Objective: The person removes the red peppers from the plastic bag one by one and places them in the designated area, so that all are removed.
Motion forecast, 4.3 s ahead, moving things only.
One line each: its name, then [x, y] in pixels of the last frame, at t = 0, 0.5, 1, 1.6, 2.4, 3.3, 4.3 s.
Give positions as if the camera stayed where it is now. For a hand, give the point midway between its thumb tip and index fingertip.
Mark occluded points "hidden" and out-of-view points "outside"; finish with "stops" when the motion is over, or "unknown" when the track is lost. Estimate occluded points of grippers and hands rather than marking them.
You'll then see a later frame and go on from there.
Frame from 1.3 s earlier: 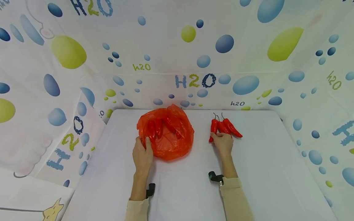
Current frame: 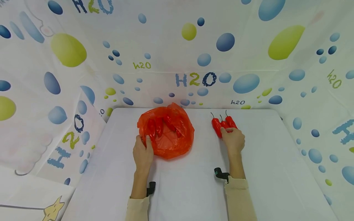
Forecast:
right hand: [220, 129] [207, 127] [182, 129] [165, 134] [153, 142] [152, 146] [154, 143]

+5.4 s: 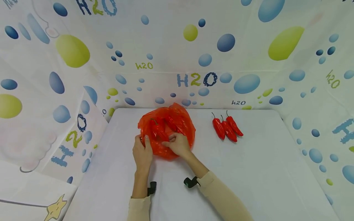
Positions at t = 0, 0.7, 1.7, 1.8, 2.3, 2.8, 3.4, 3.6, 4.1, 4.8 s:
red pepper: [160, 133] [166, 132] [180, 129] [181, 128] [193, 125] [202, 123] [208, 127] [209, 128] [211, 130] [212, 131]
right hand: [161, 141] [166, 140] [177, 137] [178, 137] [189, 133] [198, 130] [204, 132] [204, 133] [206, 135] [207, 139]

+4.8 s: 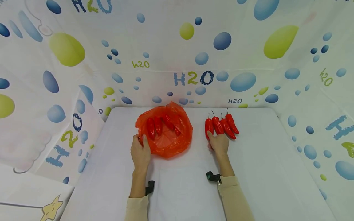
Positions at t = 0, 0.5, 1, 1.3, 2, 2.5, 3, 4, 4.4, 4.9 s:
red pepper: [176, 126] [176, 126] [176, 126] [176, 126] [176, 126] [176, 123] [177, 122] [181, 122] [184, 122] [186, 122]
right hand: [205, 137] [198, 132] [178, 132] [173, 133] [171, 129] [172, 129] [173, 131] [181, 129] [182, 128] [185, 127]

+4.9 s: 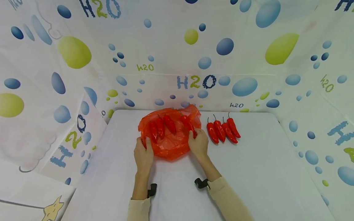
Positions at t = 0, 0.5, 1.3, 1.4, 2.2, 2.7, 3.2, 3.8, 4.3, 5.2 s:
red pepper: [188, 125] [192, 125] [200, 125] [201, 125] [214, 126] [223, 129] [231, 133] [237, 139] [243, 144] [247, 150]
right hand: [187, 130] [190, 131] [199, 132] [199, 133] [211, 135] [221, 139] [226, 143] [233, 146] [239, 152] [245, 157]

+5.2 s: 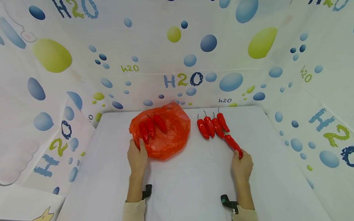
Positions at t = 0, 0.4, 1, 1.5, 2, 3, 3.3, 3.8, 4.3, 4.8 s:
right hand: [234, 150] [232, 151] [233, 148] [215, 140] [196, 132] [167, 130] [162, 131] stops

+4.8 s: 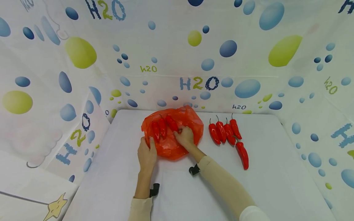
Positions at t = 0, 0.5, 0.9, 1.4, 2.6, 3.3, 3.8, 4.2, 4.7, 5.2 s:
red pepper: [172, 124] [173, 124] [173, 124] [173, 124] [178, 127] [181, 129] [185, 130] [189, 131] [195, 133] [204, 135]
right hand: [172, 131] [174, 130] [174, 129] [174, 130] [179, 133] [182, 136] [186, 138] [190, 139] [196, 141] [203, 143]

